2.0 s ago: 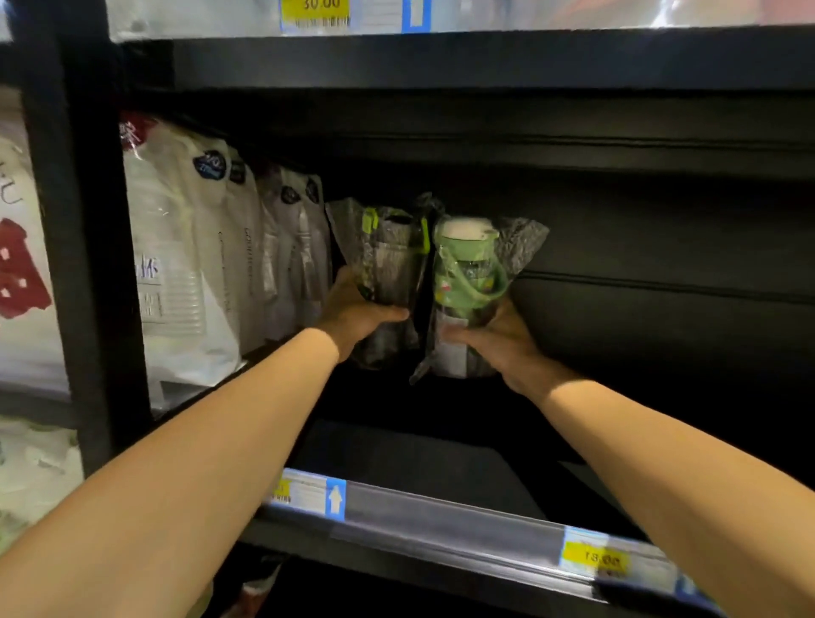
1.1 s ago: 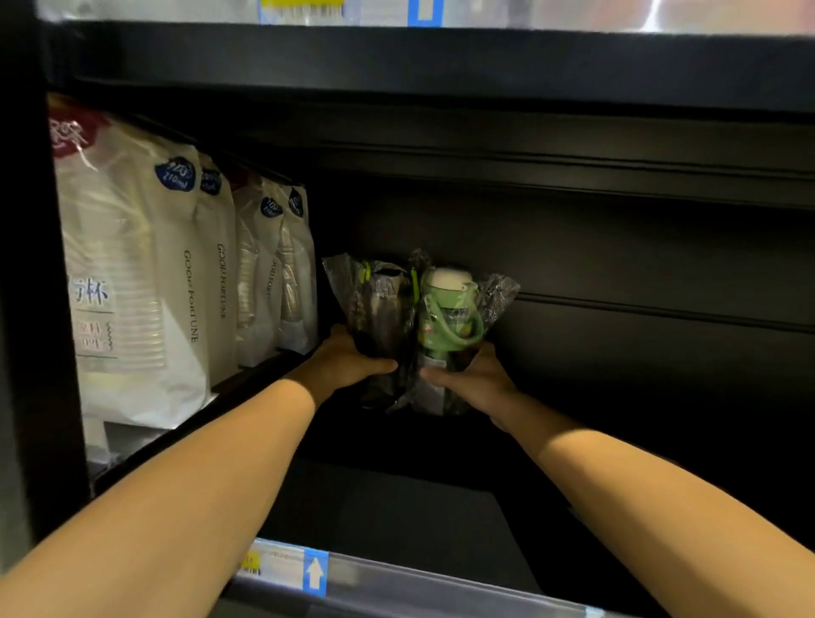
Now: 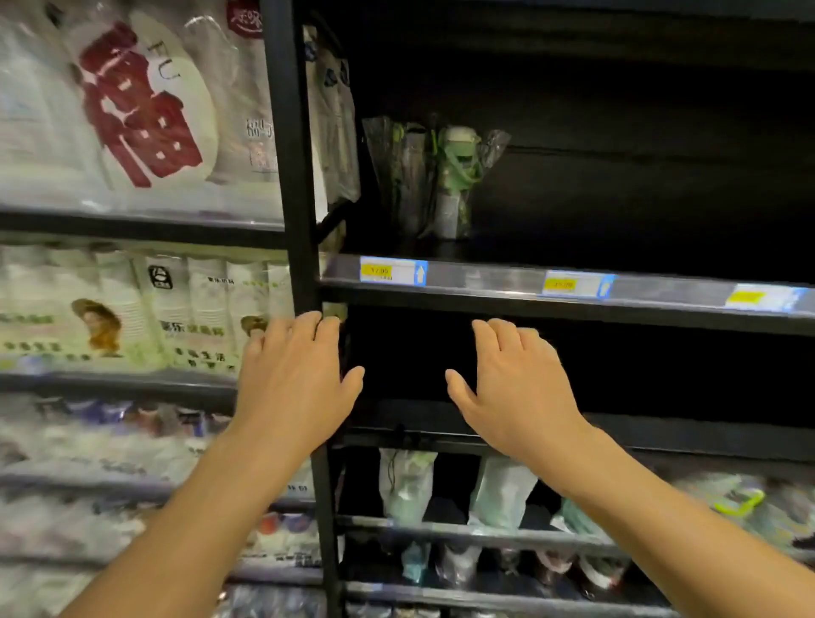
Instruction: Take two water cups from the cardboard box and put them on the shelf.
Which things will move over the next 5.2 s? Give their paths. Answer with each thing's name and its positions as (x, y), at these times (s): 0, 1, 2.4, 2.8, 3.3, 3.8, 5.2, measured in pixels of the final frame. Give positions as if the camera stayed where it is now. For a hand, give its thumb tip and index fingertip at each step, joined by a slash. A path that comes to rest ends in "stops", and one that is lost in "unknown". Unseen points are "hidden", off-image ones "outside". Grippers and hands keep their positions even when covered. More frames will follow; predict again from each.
yellow-green translucent bottle: hidden outside outside outside (145, 518) (354, 394) (508, 169)
black-green gradient sport bottle: hidden outside outside outside (308, 574) (572, 471) (581, 174)
left hand: (367, 364)/(337, 315) outside outside outside (154, 597)/(121, 501) (394, 516)/(298, 378) (535, 202)/(484, 165)
right hand: (446, 368)/(476, 324) outside outside outside (247, 613)/(354, 542) (518, 537)/(624, 449) (568, 195)/(596, 166)

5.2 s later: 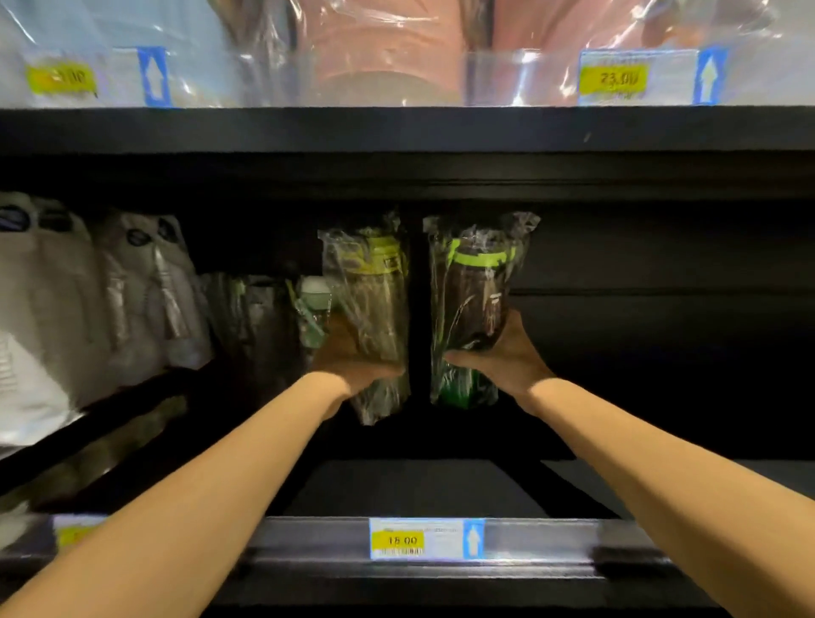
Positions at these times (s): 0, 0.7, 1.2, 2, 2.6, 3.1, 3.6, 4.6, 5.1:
yellow-green translucent bottle: (374, 321) (384, 331) (385, 338) stops
black-green gradient sport bottle: (472, 319) (448, 330) stops
left hand: (404, 366)/(346, 317) (411, 366)/(362, 342) (403, 370)/(361, 340) outside unknown
right hand: (445, 354)/(483, 312) (427, 355)/(461, 326) (436, 365)/(476, 338) outside unknown

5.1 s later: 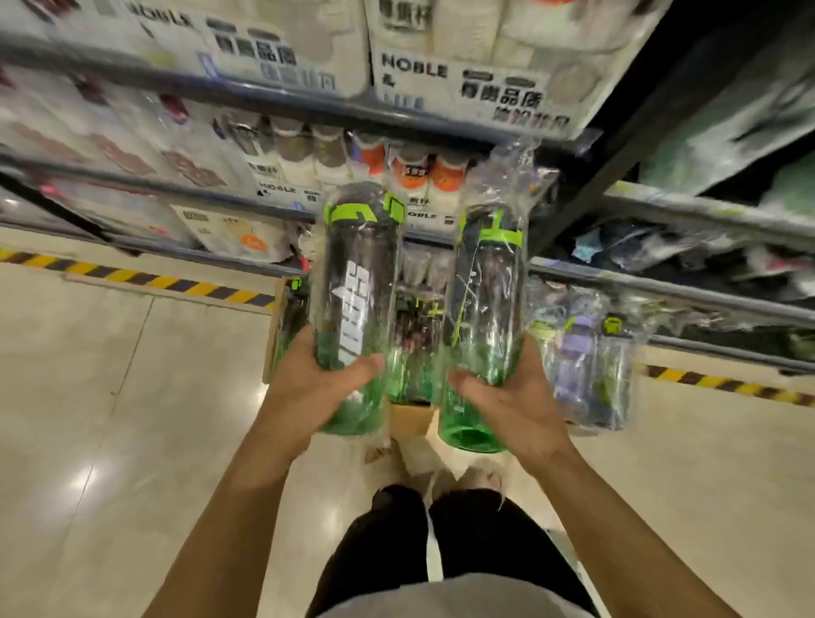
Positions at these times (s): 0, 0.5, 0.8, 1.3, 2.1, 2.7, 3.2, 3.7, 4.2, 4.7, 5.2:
black-green gradient sport bottle: (357, 310) (754, 146) outside hidden hidden hidden hidden hidden hidden hidden hidden
black-green gradient sport bottle: (483, 329) outside outside hidden hidden hidden hidden hidden hidden hidden hidden
right hand: (447, 373)/(492, 332) outside unknown

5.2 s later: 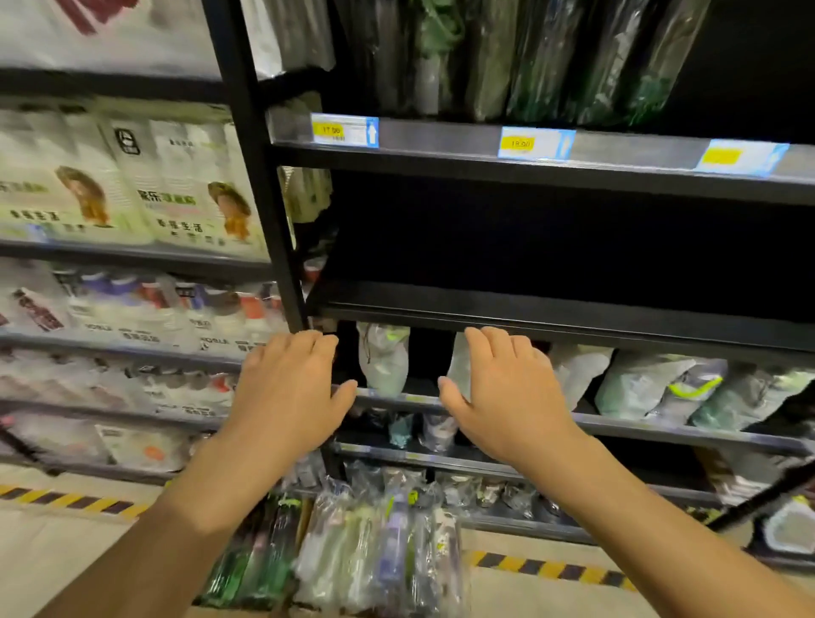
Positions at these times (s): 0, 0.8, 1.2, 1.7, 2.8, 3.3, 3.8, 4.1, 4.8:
smoky gray bottle with green latch and strap: hidden (209, 521) (209, 521) (209, 521) (204, 517) (147, 463) (176, 375) (367, 338) (743, 53)
black-green gradient sport bottle: hidden (278, 541) (278, 541) (278, 541) (269, 528) (241, 486) (295, 442) (519, 445) outside
left hand: (362, 374)/(338, 332) (130, 489)/(124, 484) (197, 531)/(180, 517) (220, 546)/(195, 530) (209, 554)/(196, 539) (156, 500)/(149, 479) (188, 416)/(168, 365) (379, 396)/(347, 336) (748, 134)/(701, 84)
right hand: (440, 374)/(469, 330) (200, 483)/(239, 460) (231, 533)/(264, 509) (255, 550)/(297, 523) (248, 542)/(287, 511) (218, 506)/(252, 463) (256, 454)/(337, 395) (472, 451)/(565, 387) outside

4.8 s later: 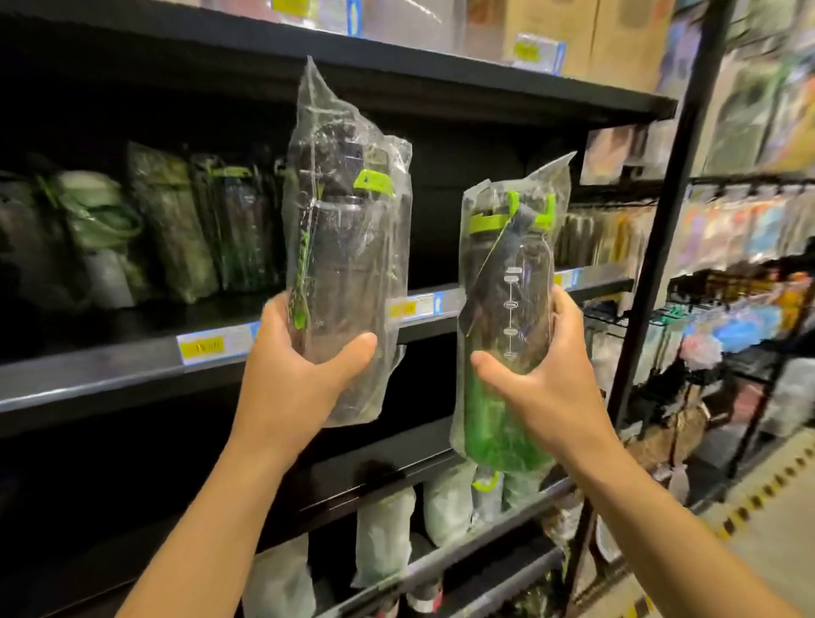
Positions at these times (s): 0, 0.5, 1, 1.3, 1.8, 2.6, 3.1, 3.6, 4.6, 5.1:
smoky gray bottle with green latch and strap: (341, 270) (409, 168) (396, 194) (395, 199) (384, 221) (397, 215) (397, 215) (397, 215) hidden hidden
black-green gradient sport bottle: (508, 326) (511, 193) (467, 199) (448, 202) (422, 216) (428, 214) (428, 214) (428, 214) hidden hidden
left hand: (370, 340)/(327, 293) (438, 223)/(396, 200) (427, 223)/(400, 228) (421, 224)/(370, 206) (405, 237)/(353, 221) (402, 236)/(375, 217) (413, 281)/(392, 259) (417, 517)/(376, 485) unknown
right hand: (470, 358)/(532, 283) (490, 231)/(525, 177) (455, 223)/(467, 192) (437, 221)/(448, 196) (413, 229)/(423, 212) (439, 232)/(450, 215) (459, 280)/(473, 259) (490, 468)/(489, 417) outside outside

